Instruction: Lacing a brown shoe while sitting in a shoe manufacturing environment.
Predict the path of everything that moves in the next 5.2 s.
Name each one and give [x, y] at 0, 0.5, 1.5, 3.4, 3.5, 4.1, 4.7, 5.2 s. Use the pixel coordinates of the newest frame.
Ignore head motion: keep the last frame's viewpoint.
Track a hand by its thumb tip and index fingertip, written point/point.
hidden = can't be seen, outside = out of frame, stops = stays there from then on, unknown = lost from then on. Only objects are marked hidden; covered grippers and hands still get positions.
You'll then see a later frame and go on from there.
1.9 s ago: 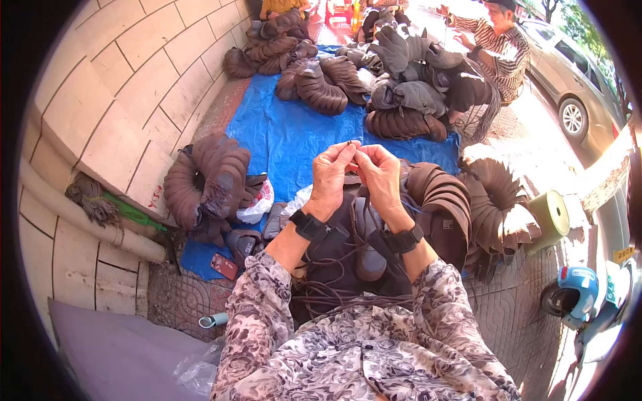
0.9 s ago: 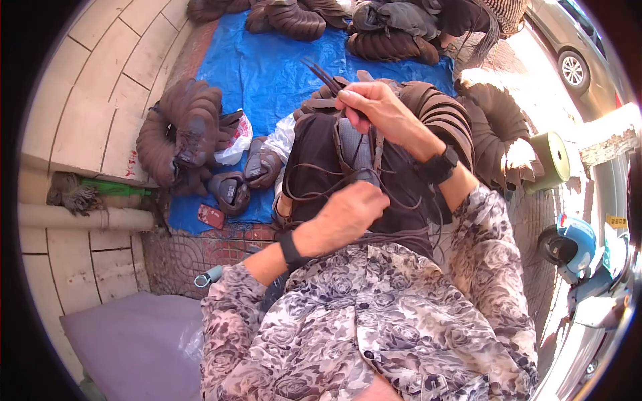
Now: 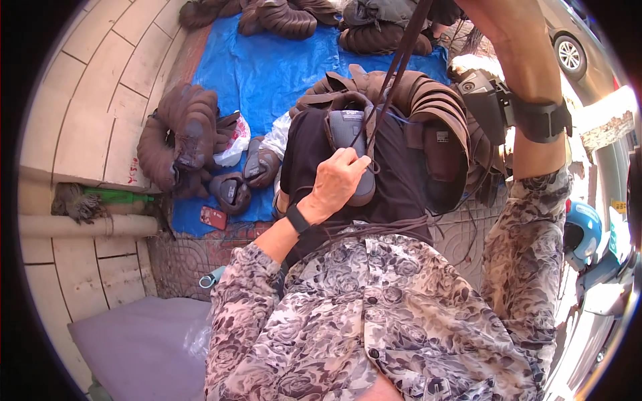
brown and grey shoe upper: [352, 146] [356, 144] [345, 149] [345, 149] [345, 149] [344, 153] [344, 160] [345, 161]
brown shoelace: [379, 110] [393, 108] [355, 127] [354, 136] [345, 155] [336, 162] [336, 162] [346, 161]
left hand: [364, 168]/[367, 162] [370, 169]/[368, 167] [338, 162]/[335, 163] [328, 171]/[333, 181] [209, 171]/[223, 181] [322, 141]/[332, 122] [325, 142]/[326, 128] [330, 145]/[323, 130]

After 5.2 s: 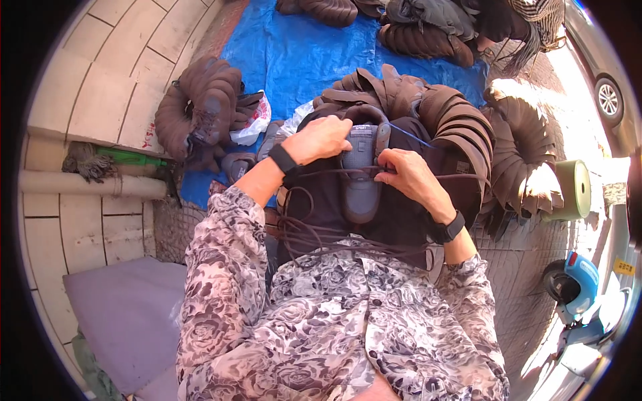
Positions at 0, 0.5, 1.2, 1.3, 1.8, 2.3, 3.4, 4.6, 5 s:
brown and grey shoe upper: [361, 165] [364, 165] [367, 166] [369, 166] stops
brown shoelace: [361, 170] [363, 173] [363, 178] [363, 178] [361, 177] [360, 178] [374, 177] [355, 179] [352, 178]
left hand: [349, 146]/[345, 130] [348, 171]/[340, 170] [349, 182]/[346, 181] [343, 179]/[340, 177] [199, 205]/[202, 203] [169, 204]/[168, 200] [378, 153]/[379, 158] [353, 173]/[351, 175] [348, 171]/[349, 168]
right hand: [376, 174]/[386, 165] [380, 177]/[385, 172] [385, 175]/[389, 175] [391, 174]/[395, 174] [561, 199]/[561, 203] [568, 263]/[571, 259] [392, 174]/[392, 172] [370, 177]/[359, 167] [367, 173]/[359, 166]

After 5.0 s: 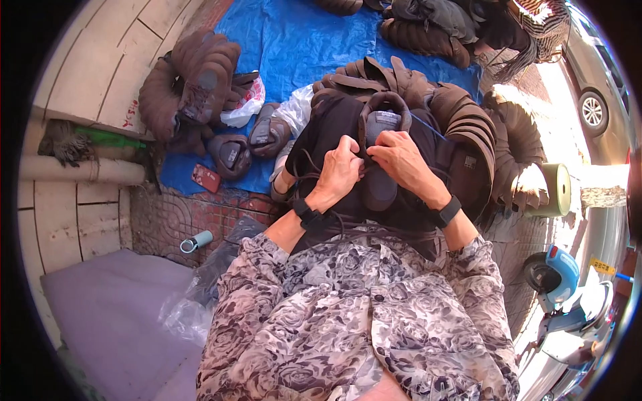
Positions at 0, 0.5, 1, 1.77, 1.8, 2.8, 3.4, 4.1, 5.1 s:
brown shoelace: [369, 163] [387, 156] [381, 164] [391, 161] [391, 161] [382, 156] stops
left hand: [357, 157]/[358, 154] [362, 161]/[366, 162] [356, 170]/[360, 167] [391, 157]/[391, 156] [391, 157]/[390, 157] [359, 147]/[361, 135] [251, 134]/[248, 128] [255, 173]/[256, 171] [323, 99]/[319, 81]
right hand: [378, 160]/[370, 153] [523, 103]/[525, 103] [403, 146]/[405, 144] [403, 162]/[402, 141] [403, 163]/[402, 142] [409, 160]/[408, 151] [416, 153]/[413, 140] [514, 159]/[511, 154] [407, 149]/[404, 146]

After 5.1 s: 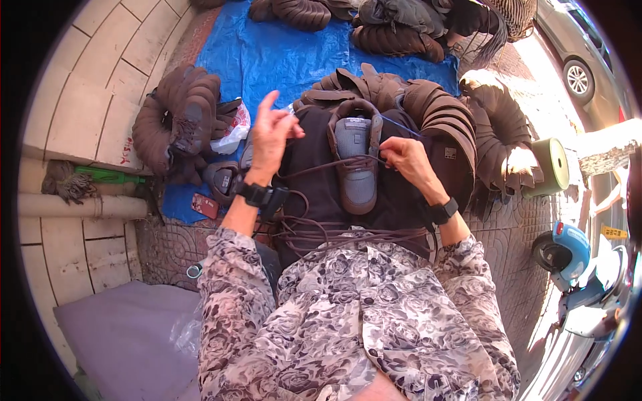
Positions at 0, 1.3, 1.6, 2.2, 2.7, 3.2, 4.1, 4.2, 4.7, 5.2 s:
brown shoelace: [356, 161] [345, 168] [346, 168] [361, 157] [365, 161] [358, 162] stops
left hand: [292, 117]/[287, 100] [334, 160]/[332, 160] [337, 160]/[333, 161] [345, 153]/[346, 150] [364, 153]/[361, 152] [256, 151]/[257, 139] [333, 147]/[327, 139] [332, 146]/[326, 140] [331, 149]/[326, 144] [261, 133]/[257, 126]
right hand: [384, 149]/[381, 147] [353, 161]/[349, 148] [355, 163]/[348, 150] [390, 125]/[392, 122] [376, 140]/[375, 146] [463, 96]/[458, 92] [395, 152]/[401, 151] [390, 169]/[399, 165] [410, 147]/[413, 146] [372, 144]/[371, 131]

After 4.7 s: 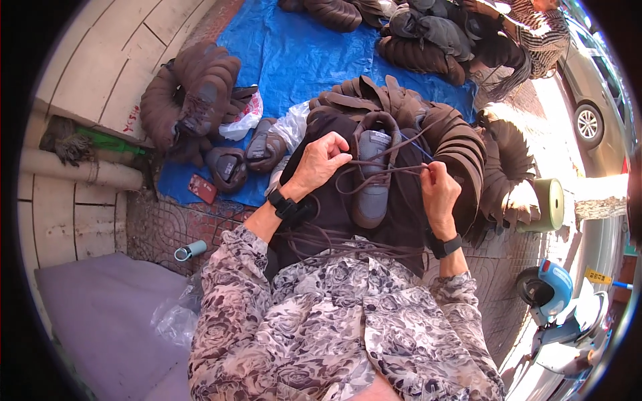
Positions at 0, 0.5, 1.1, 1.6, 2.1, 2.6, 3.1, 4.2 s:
left hand: [349, 156]/[345, 150] [281, 127]/[277, 118] [345, 161]/[357, 154] [263, 175]/[266, 169] [217, 169]/[218, 165] [345, 121]/[349, 119] [393, 146]/[393, 148] [349, 157]/[350, 152]
right hand: [424, 169]/[428, 168] [390, 159]/[392, 147] [453, 162]/[455, 161] [521, 193]/[519, 192] [515, 247]/[520, 238] [400, 166]/[397, 166] [397, 162]/[397, 158] [370, 166]/[365, 155]

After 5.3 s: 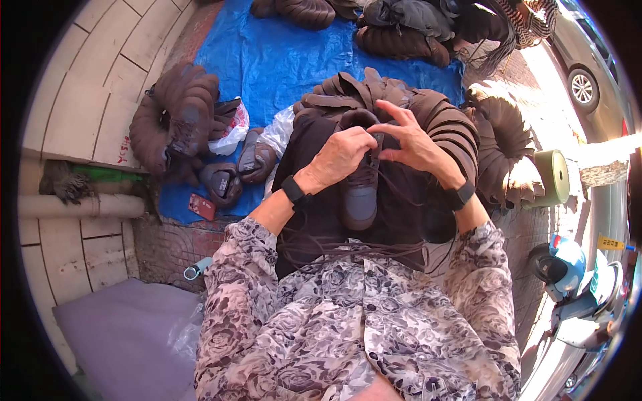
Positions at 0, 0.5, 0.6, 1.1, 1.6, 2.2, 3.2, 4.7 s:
brown shoelace: [362, 175] [362, 175] [358, 176] [353, 179] [357, 177] [356, 177] [348, 173] [356, 178]
left hand: [366, 151]/[371, 147] [367, 161]/[365, 159] [348, 155]/[347, 154] [358, 137]/[354, 130] [356, 139]/[353, 128] [348, 158]/[353, 133] [332, 129]/[340, 118] [348, 157]/[346, 154]
right hand: [382, 151]/[376, 131] [375, 165]/[370, 142] [367, 163]/[364, 151] [347, 221]/[348, 217] [371, 161]/[371, 156] [364, 162]/[364, 158] [350, 160]/[351, 157] [363, 178]/[371, 178]

